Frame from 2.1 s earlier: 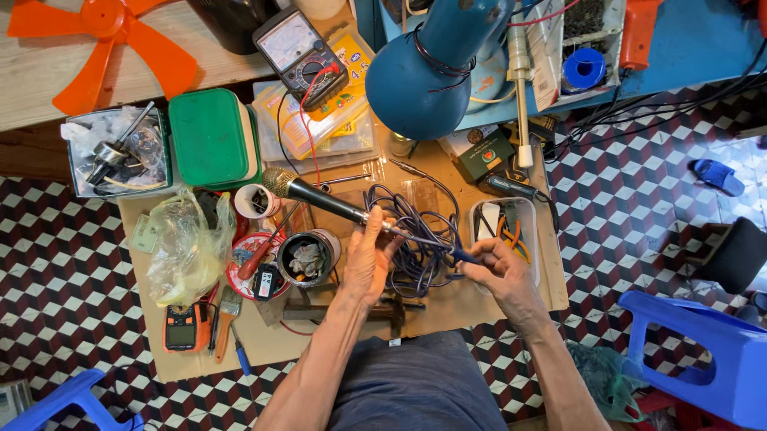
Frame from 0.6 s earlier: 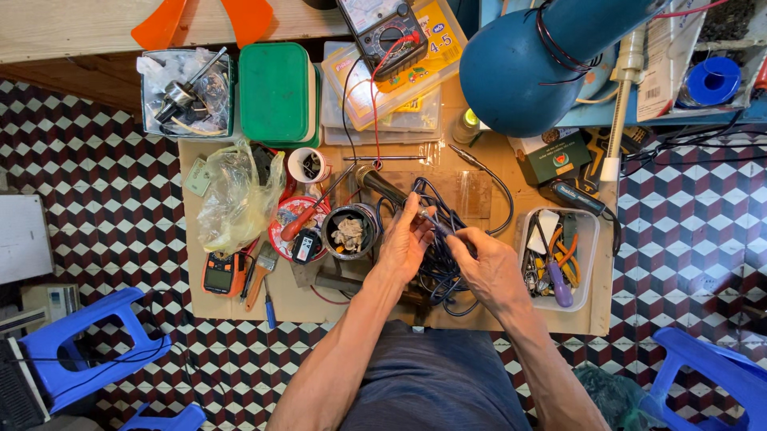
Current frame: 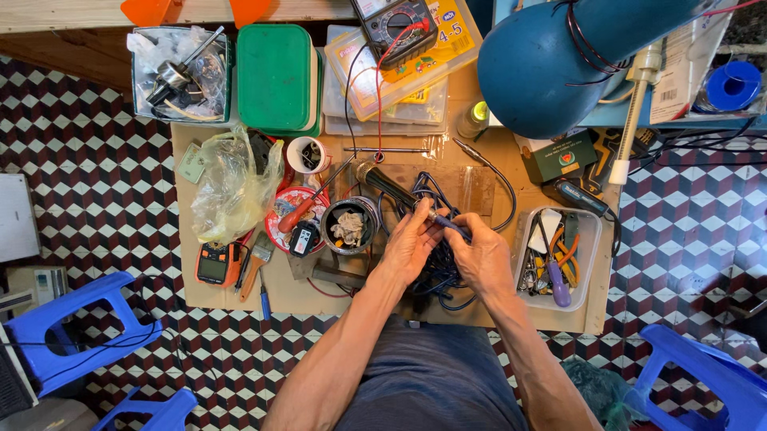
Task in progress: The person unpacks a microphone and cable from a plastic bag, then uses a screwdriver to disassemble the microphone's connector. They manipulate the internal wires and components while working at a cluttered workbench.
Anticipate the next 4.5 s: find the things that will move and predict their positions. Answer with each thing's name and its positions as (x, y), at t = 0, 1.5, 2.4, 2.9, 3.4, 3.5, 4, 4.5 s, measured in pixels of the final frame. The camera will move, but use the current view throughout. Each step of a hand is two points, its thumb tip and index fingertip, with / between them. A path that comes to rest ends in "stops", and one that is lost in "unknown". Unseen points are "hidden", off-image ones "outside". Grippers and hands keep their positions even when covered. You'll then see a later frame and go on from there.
black microphone with gold mesh head: (386, 186) (390, 173) (373, 157) (388, 162) (394, 170) (395, 171) (380, 167) (380, 178)
coiled dark blue cable with metal connector: (439, 257) (470, 251) (466, 248) (468, 246) (465, 248) (464, 249) (456, 248) (455, 248)
left hand: (423, 204)/(432, 205) (408, 162)/(426, 163) (411, 155)/(417, 154) (401, 156)/(423, 164) (401, 163)/(419, 171) (400, 165)/(420, 172) (384, 163)/(406, 169) (385, 170)/(405, 176)
right hand: (449, 232)/(455, 226) (497, 210)/(495, 205) (498, 206)/(495, 200) (492, 214)/(488, 203) (476, 222)/(475, 209) (475, 223)/(474, 211) (475, 234)/(475, 207) (479, 223)/(478, 213)

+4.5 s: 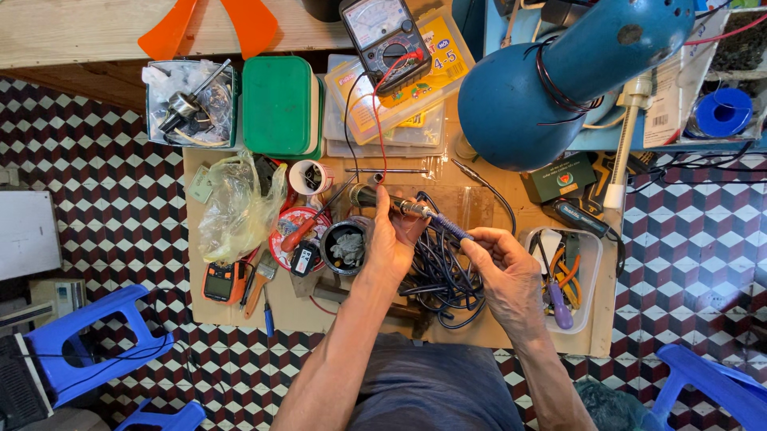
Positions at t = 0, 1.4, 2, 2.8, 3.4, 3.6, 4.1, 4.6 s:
black microphone with gold mesh head: (374, 198) (345, 181) (360, 188) (379, 188) (386, 188) (397, 196) (369, 194) (361, 190)
left hand: (378, 190)/(399, 196) (386, 189)/(383, 183) (387, 188)/(398, 192) (396, 193)/(412, 196) (397, 192)/(415, 194) (402, 195)/(420, 198) (398, 194)/(410, 200) (409, 195)/(403, 192)
right hand: (466, 246)/(467, 235) (466, 266)/(459, 231) (464, 247)/(462, 232) (469, 232)/(457, 242) (466, 230)/(454, 238) (462, 229)/(452, 238) (473, 226)/(463, 231) (464, 235)/(458, 219)

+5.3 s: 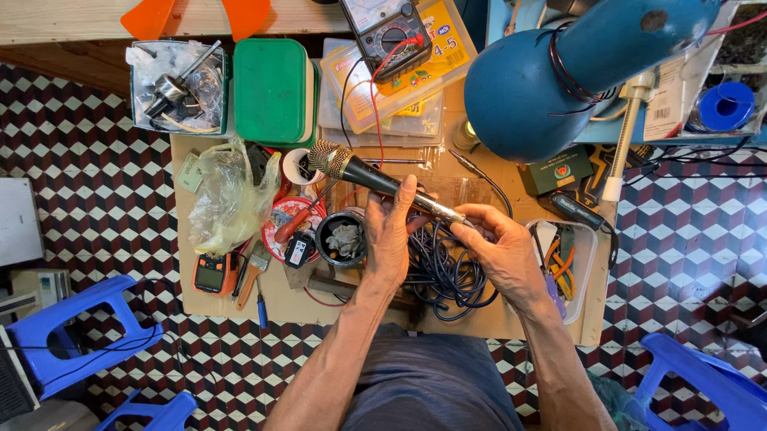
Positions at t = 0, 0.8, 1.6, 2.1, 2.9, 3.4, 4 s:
black microphone with gold mesh head: (363, 175) (386, 172) (396, 171) stops
coiled dark blue cable with metal connector: (448, 263) (448, 271) (451, 275) (451, 275) (446, 277) (438, 278) (436, 277)
left hand: (409, 185)/(405, 181) (431, 191)/(423, 192) (439, 191)/(427, 195) (442, 191)/(430, 194) (435, 189)/(428, 192) (422, 155)/(427, 176) (419, 156)/(422, 178)
right hand: (456, 229)/(453, 214) (457, 224)/(448, 226) (470, 224)/(454, 229) (463, 225)/(452, 227) (451, 228)/(439, 242) (431, 232)/(426, 241) (436, 237)/(432, 249)

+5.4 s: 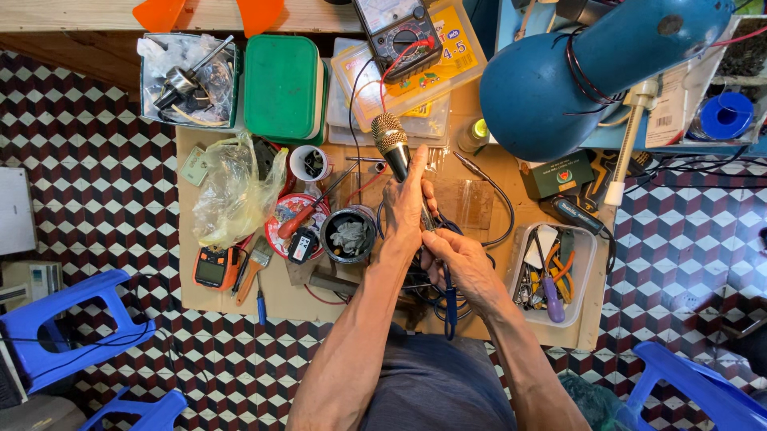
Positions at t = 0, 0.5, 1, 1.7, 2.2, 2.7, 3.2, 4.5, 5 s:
black microphone with gold mesh head: (397, 156) (400, 160) (390, 162) (316, 146) (375, 178) (380, 190) (372, 179) (283, 84) (278, 86)
coiled dark blue cable with metal connector: (436, 275) (425, 276) (430, 266) (416, 253) (439, 259) (438, 259) (432, 258) (428, 248) (427, 255)
left hand: (421, 151)/(421, 181) (421, 157)/(419, 183) (414, 153)/(411, 180) (325, 125)/(331, 155) (377, 155)/(389, 179) (371, 159)/(390, 181) (363, 153)/(382, 173) (294, 121)/(258, 96) (293, 119)/(260, 98)
right hand: (429, 236)/(424, 258) (420, 237)/(416, 259) (418, 238)/(412, 257) (437, 244)/(425, 255) (458, 241)/(452, 215) (463, 235)/(457, 210) (465, 226)/(458, 205) (467, 232)/(467, 211) (464, 240)/(470, 218)

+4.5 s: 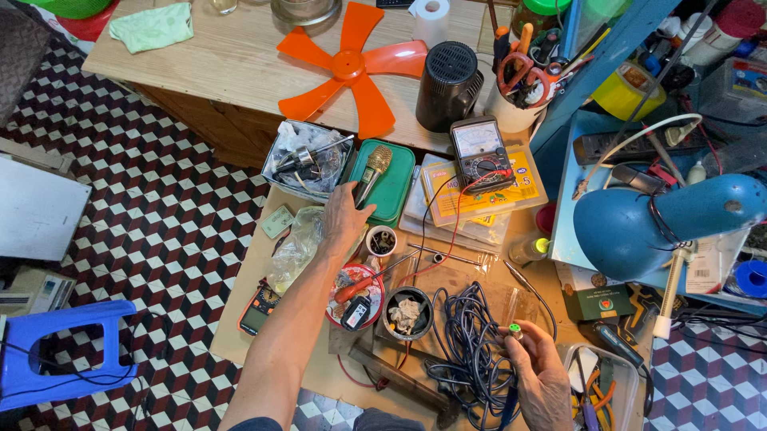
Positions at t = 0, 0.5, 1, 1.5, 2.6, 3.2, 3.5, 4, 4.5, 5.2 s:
black microphone with gold mesh head: (372, 177) (374, 180) (398, 181) stops
coiled dark blue cable with metal connector: (472, 352) (479, 358) (513, 375) (546, 376) (546, 353) (548, 352) (548, 353) (546, 353) (544, 356) (530, 356)
left hand: (374, 208)/(353, 182) (381, 207)/(361, 185) (554, 345)/(558, 322) (582, 299)/(584, 278) (557, 259)/(561, 250) (563, 262)/(558, 251) (565, 267)/(554, 257) (561, 269)/(541, 260) (554, 269)/(528, 267) (522, 292)/(514, 291)
right hand: (514, 346)/(515, 326) (518, 352)/(525, 333) (541, 345)/(563, 320) (571, 296)/(574, 281) (571, 294)/(563, 285) (571, 296)/(565, 294) (574, 297)/(566, 296) (571, 296)/(562, 294) (564, 296)/(550, 298) (543, 300)/(541, 286)

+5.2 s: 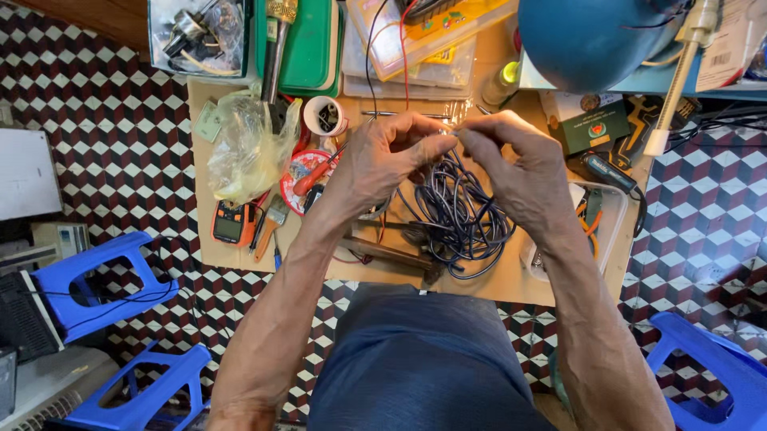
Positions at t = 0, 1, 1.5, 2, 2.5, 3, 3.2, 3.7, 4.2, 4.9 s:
coiled dark blue cable with metal connector: (460, 215) (499, 148) (528, 161) (533, 164) (541, 156) (537, 156) (537, 156) (536, 152) (533, 152) (529, 153)
purple-handled screwdriver: (585, 245) (585, 245) (585, 245) (596, 236) (584, 274) (547, 225) (542, 226) (537, 233) (531, 228) (518, 225)
left hand: (438, 143)/(438, 142) (426, 212)/(430, 215) (440, 170)/(455, 174) (432, 163)/(458, 160) (457, 138)/(481, 144) (467, 140)/(485, 156) (467, 138)/(485, 158) (471, 138)/(492, 156) (468, 143)/(487, 156) (459, 145)/(473, 160)
right hand: (470, 145)/(471, 126) (503, 198)/(511, 165) (542, 281)/(554, 270) (586, 249)/(600, 241) (579, 279)/(571, 264) (540, 243)/(537, 218) (538, 244)/(535, 220) (546, 238)/(525, 224) (522, 245)/(523, 220) (507, 238)/(511, 213)

